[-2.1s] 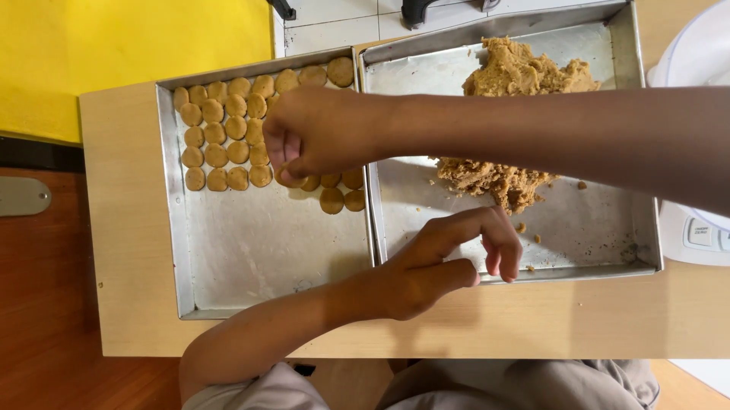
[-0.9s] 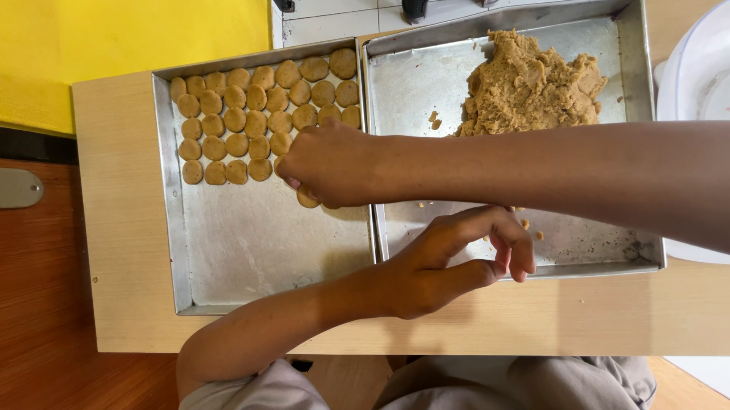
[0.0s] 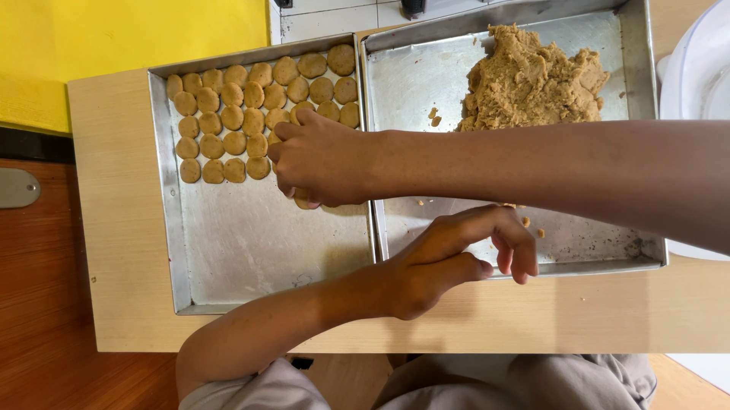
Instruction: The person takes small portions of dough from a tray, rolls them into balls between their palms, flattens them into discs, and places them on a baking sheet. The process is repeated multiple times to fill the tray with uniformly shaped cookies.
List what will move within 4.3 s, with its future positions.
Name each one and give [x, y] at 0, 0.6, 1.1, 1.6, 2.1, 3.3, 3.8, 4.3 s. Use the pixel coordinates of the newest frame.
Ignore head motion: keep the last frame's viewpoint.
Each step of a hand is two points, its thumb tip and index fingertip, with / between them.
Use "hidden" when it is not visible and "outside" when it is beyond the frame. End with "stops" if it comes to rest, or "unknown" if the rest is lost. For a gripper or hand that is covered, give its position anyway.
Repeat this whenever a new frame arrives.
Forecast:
left hand: [498, 264]/[523, 270] [496, 265]/[528, 269] [511, 254]/[532, 274] [453, 195]/[487, 222] [368, 164]/[418, 183] [374, 160]/[426, 182] [377, 160]/[426, 179] [379, 158]/[425, 174]
right hand: [307, 191]/[297, 194] [311, 206]/[309, 185] [400, 117]/[395, 91] [524, 140]/[491, 96] [462, 177]/[448, 137] [472, 131]/[474, 137] [523, 145]/[481, 153] [515, 112]/[473, 126]

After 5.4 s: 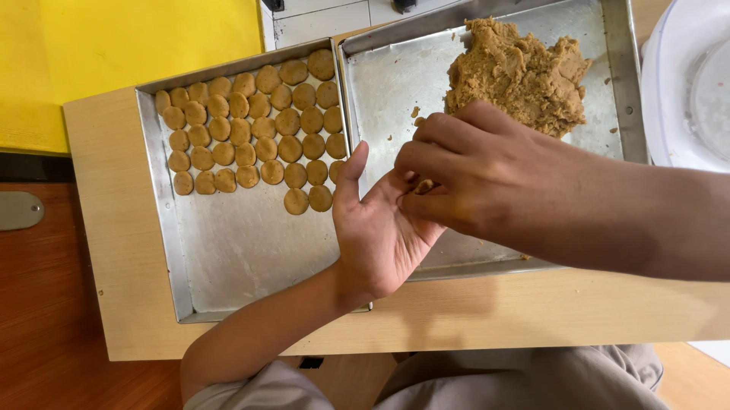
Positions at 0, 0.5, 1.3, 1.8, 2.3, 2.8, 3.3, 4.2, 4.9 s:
small lump of cookie dough: [423, 186] [403, 180] [404, 185] [406, 186] [406, 185] [406, 186] [406, 184] [443, 192] [437, 200]
left hand: [363, 145]/[419, 165] [346, 139]/[437, 130] [350, 142]/[442, 137] [350, 145]/[443, 139] [353, 145]/[445, 139] [354, 145]/[445, 140] [353, 147]/[441, 139] [403, 147]/[492, 163] [389, 145]/[488, 158]
right hand: [445, 203]/[414, 206] [524, 159]/[531, 179] [517, 201]/[520, 210] [515, 203]/[500, 207] [501, 203]/[480, 199] [478, 200]/[485, 200] [477, 192]/[475, 189] [474, 225]/[428, 206] [503, 229]/[461, 204]

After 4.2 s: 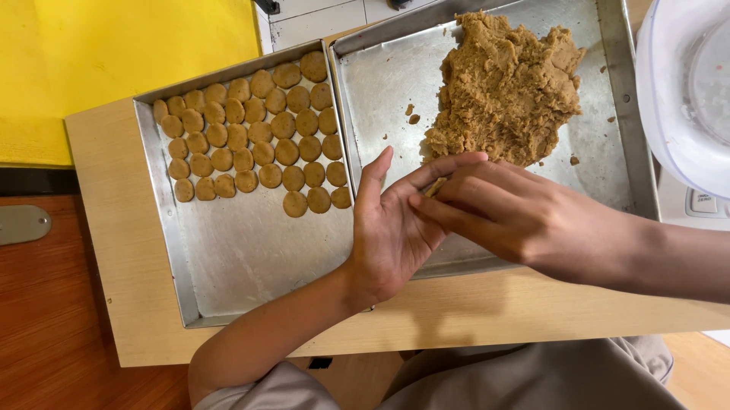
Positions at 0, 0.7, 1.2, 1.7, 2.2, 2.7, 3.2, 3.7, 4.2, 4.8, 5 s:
small lump of cookie dough: [432, 189] [426, 198] [426, 197] [425, 205] [425, 204] [424, 208] [405, 189] [387, 184] [402, 197] hidden hidden
left hand: [391, 146]/[481, 158] [378, 145]/[476, 154] [380, 148]/[479, 156] [385, 152]/[462, 165] [380, 149]/[467, 153] [379, 148]/[473, 154] [356, 148]/[445, 134] [330, 151]/[415, 123] [342, 144]/[445, 126] [319, 144]/[436, 111] [329, 138]/[453, 120]
right hand: [464, 221]/[417, 204] [491, 225]/[449, 201] [477, 238]/[437, 213] [453, 196]/[429, 180] [438, 206]/[427, 177] [453, 192]/[442, 195] [457, 176]/[465, 167] [472, 179]/[457, 166] [423, 227]/[389, 177] [421, 263]/[389, 184] [411, 289]/[376, 202]

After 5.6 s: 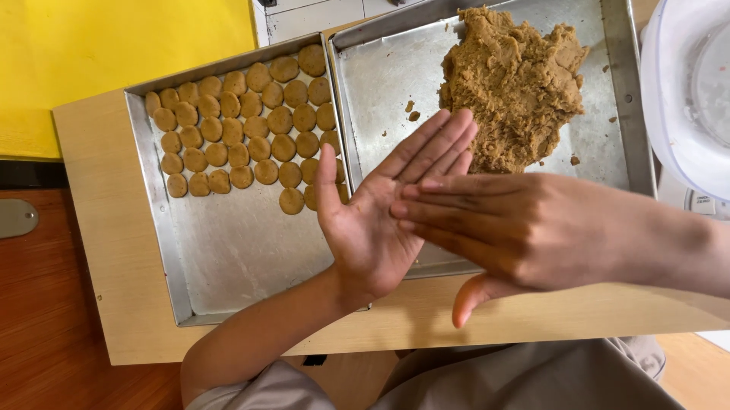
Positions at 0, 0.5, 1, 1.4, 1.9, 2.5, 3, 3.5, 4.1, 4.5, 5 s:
left hand: [323, 144]/[444, 120] [317, 141]/[440, 115] [327, 141]/[453, 116] [334, 147]/[452, 119] [355, 142]/[448, 131] [329, 143]/[458, 125] [343, 141]/[481, 134] [358, 139]/[469, 140] [329, 142]/[482, 134] [344, 140]/[498, 147] [328, 138]/[474, 130]
right hand: [456, 331]/[409, 221] [448, 340]/[405, 229] [458, 318]/[408, 200] [463, 322]/[416, 199] [447, 297]/[404, 168] [477, 398]/[411, 239] [482, 380]/[429, 231] [460, 330]/[402, 180] [484, 409]/[405, 246] [469, 394]/[398, 231] outside/[421, 247]

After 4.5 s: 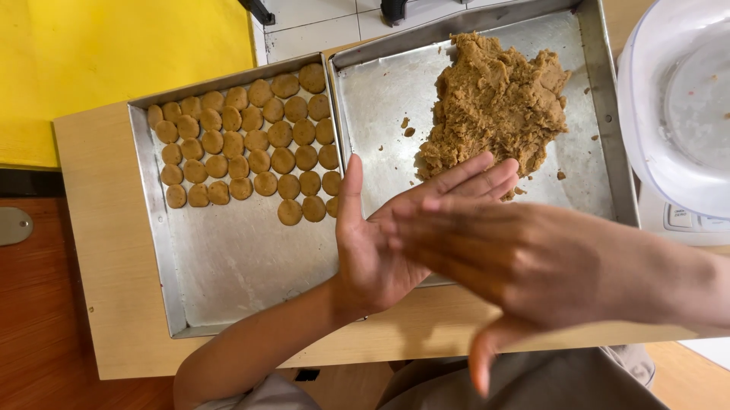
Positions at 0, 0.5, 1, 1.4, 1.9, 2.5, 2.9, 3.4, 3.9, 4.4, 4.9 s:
left hand: [348, 155]/[492, 163] [333, 153]/[469, 147] [339, 155]/[478, 147] [337, 155]/[470, 146] [341, 157]/[473, 147] [360, 155]/[498, 169] [380, 164]/[487, 165] [382, 170]/[484, 158] [362, 158]/[469, 144] [374, 157]/[482, 156] [374, 160]/[487, 165]
right hand: [468, 398]/[399, 241] outside/[421, 257] [479, 374]/[432, 234] outside/[435, 242] [481, 366]/[433, 208] [455, 373]/[400, 226] [451, 347]/[400, 205] outside/[407, 255] [497, 405]/[424, 260] [458, 342]/[411, 203] [451, 344]/[403, 213]

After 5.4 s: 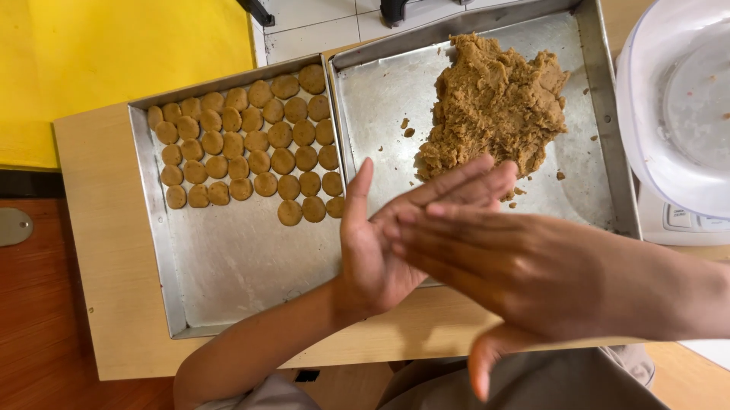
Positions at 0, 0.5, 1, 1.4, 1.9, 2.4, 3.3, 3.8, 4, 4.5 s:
small lump of cookie dough: hidden hidden [413, 222] [412, 222] [421, 214] [429, 205] [424, 201] [435, 210] hidden hidden
left hand: [363, 159]/[489, 167] [368, 158]/[490, 165] [341, 157]/[458, 145] [338, 158]/[454, 145] [351, 159]/[467, 150] [384, 161]/[472, 162] [357, 161]/[463, 161] [360, 167]/[477, 168] [329, 166]/[484, 166] [334, 166]/[491, 167]
right hand: [468, 400]/[401, 240] [477, 398]/[414, 248] [493, 401]/[426, 253] outside/[417, 254] [480, 372]/[418, 232] [448, 324]/[417, 177] [442, 316]/[417, 180] [456, 312]/[420, 184] outside/[411, 273] outside/[425, 274]

